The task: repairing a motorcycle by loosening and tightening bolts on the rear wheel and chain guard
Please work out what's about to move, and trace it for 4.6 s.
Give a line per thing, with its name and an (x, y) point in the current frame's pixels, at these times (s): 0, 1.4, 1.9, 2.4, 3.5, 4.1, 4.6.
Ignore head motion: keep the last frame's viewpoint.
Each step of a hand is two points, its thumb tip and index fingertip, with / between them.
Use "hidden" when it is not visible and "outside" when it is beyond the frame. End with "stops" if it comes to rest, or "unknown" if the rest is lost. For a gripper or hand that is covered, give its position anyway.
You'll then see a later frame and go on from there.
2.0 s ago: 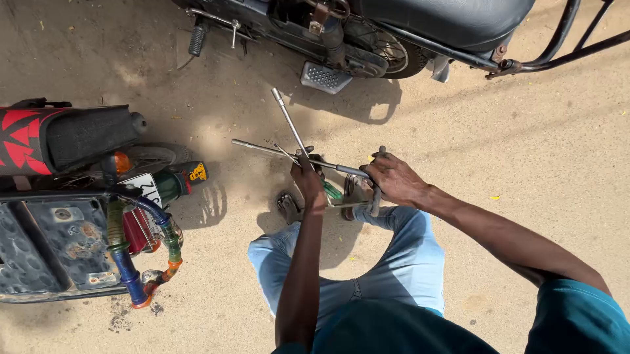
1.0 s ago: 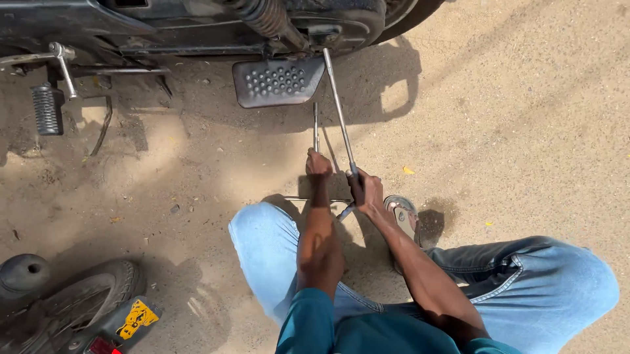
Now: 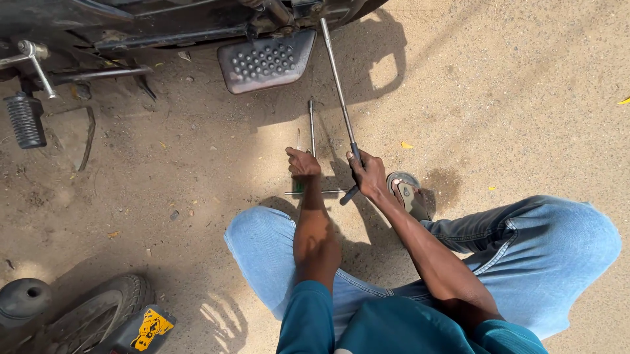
T-wrench with black grip: (345, 113) (350, 120) (364, 144) (353, 163) (359, 148) stops
all-steel T-wrench: (313, 147) (313, 147) (313, 147) (313, 147) (344, 102) (342, 98) (320, 137)
green-handled screwdriver: (298, 165) hidden (309, 148) stops
left hand: (306, 160)/(297, 156) (327, 89)/(333, 90) (316, 171)/(309, 167) (321, 175)/(309, 174) (332, 142)/(322, 139) (340, 135)/(325, 125) (319, 162)/(312, 153)
right hand: (350, 152)/(354, 153) (355, 155)/(356, 175) (361, 171)/(367, 178) (358, 190)/(367, 182) (333, 7)/(328, 18) (333, 14)/(325, 35) (345, 163)/(355, 157)

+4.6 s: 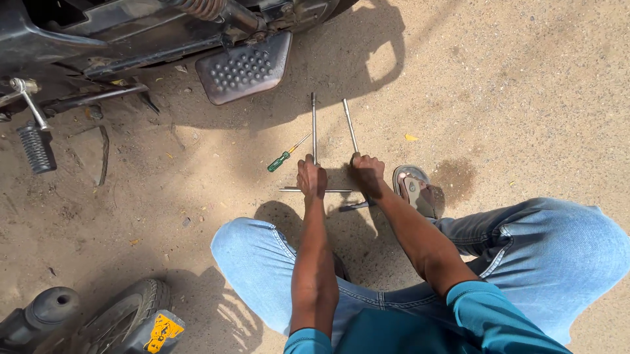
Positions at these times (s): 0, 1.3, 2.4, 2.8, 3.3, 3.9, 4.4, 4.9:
T-wrench with black grip: (355, 149) (413, 20) outside outside outside outside (405, 14) (408, 15)
all-steel T-wrench: (315, 144) (314, 165) (314, 165) (314, 165) (314, 165) (314, 165) (320, 162) (326, 160)
left hand: (319, 167)/(312, 158) (298, 39)/(293, 29) (301, 31)/(301, 23) (302, 26)/(299, 22) (304, 26)/(303, 22) (309, 25)/(306, 23) (322, 167)/(310, 168) (336, 184)/(329, 179)
right hand: (347, 165)/(357, 158) (447, 33)/(444, 24) (418, 4)/outside outside outside/(414, 3) outside (431, 73)/(424, 77) (408, 103)/(404, 100)

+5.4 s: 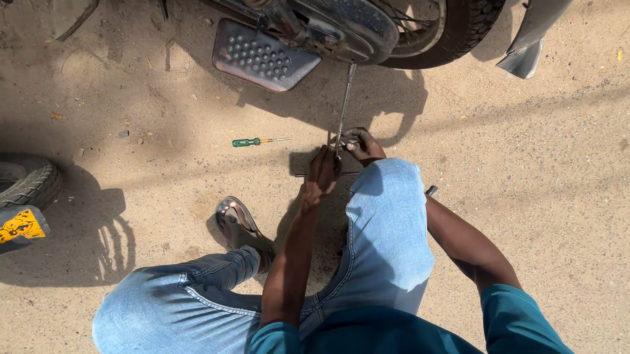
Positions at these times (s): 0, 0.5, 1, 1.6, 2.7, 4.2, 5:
all-steel T-wrench: (342, 122) (380, 122) (376, 111) (380, 109) (385, 109) (382, 112) (387, 111)
left hand: (336, 157)/(333, 149) (333, 134)/(331, 134) (315, 74)/(316, 68) (327, 80)/(329, 74) (329, 77)/(333, 76) stops
right hand: (345, 146)/(343, 138) (379, 134)/(377, 120) (382, 117)/(383, 111) (384, 112)/(383, 110) (443, 137)/(445, 118) (429, 146)/(447, 123) (437, 137)/(437, 126)

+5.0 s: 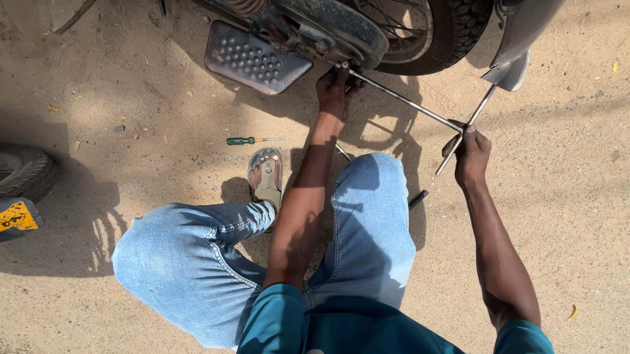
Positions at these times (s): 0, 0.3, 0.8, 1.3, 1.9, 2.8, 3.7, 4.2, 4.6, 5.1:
all-steel T-wrench: (408, 102) (400, 107) (397, 106) (401, 99) (400, 98) (393, 96) (389, 98) (395, 89) (389, 91) (390, 95)
left hand: (346, 64)/(353, 65) (341, 64)/(350, 67) (339, 63)/(349, 67) (339, 62)/(349, 64) (339, 58)/(350, 59) stops
right hand: (458, 130)/(458, 120) (451, 140)/(469, 118) (446, 141)/(465, 118) (453, 131)/(441, 135) (453, 129)/(451, 121) (440, 136)/(458, 115) (454, 128)/(442, 129) (451, 122)/(438, 120) (441, 133)/(441, 119) (445, 137)/(459, 113)

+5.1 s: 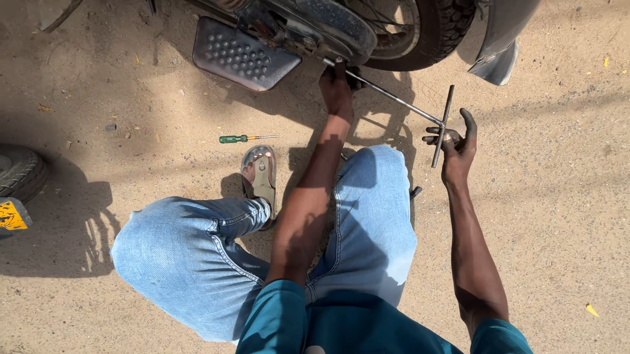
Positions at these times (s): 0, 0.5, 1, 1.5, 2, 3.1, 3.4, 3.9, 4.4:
all-steel T-wrench: (389, 94) (396, 95) (398, 96) (400, 91) (425, 132) (416, 137) (414, 139) (417, 134) (425, 126)
left hand: (340, 56)/(352, 62) (341, 56)/(353, 58) (347, 58)/(358, 58) (349, 56)/(360, 56) (330, 61)/(336, 60) (332, 54)/(336, 51) stops
right hand: (443, 136)/(457, 113) (457, 122)/(468, 103) (448, 139)/(449, 119) (448, 131)/(453, 111) (472, 146)/(471, 150) (449, 156)/(454, 157) (444, 156)/(449, 158) (448, 150)/(455, 153) (490, 143)/(483, 151)

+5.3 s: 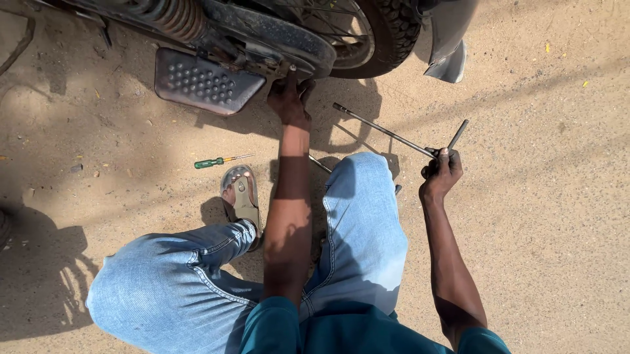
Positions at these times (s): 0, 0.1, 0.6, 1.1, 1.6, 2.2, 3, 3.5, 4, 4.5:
all-steel T-wrench: (388, 133) (388, 132) (390, 134) (390, 131) (392, 121) (361, 114) (365, 109) (377, 98) stops
left hand: (293, 71)/(294, 73) (291, 74)/(294, 72) (287, 74)/(289, 75) (289, 72)/(293, 70) (294, 73)/(294, 70) (295, 72)/(294, 72) (296, 74)/(296, 70) (308, 69)/(308, 67) (303, 69)/(303, 65) (300, 65)/(300, 61)
right hand: (446, 147)/(439, 155) (448, 148)/(441, 156) (447, 152)/(441, 158) (448, 151)/(441, 157) (453, 146)/(445, 151) (432, 123)/(424, 130) (434, 113)/(426, 123) (443, 110)/(435, 115) (444, 109)/(433, 117) (443, 106)/(434, 111)

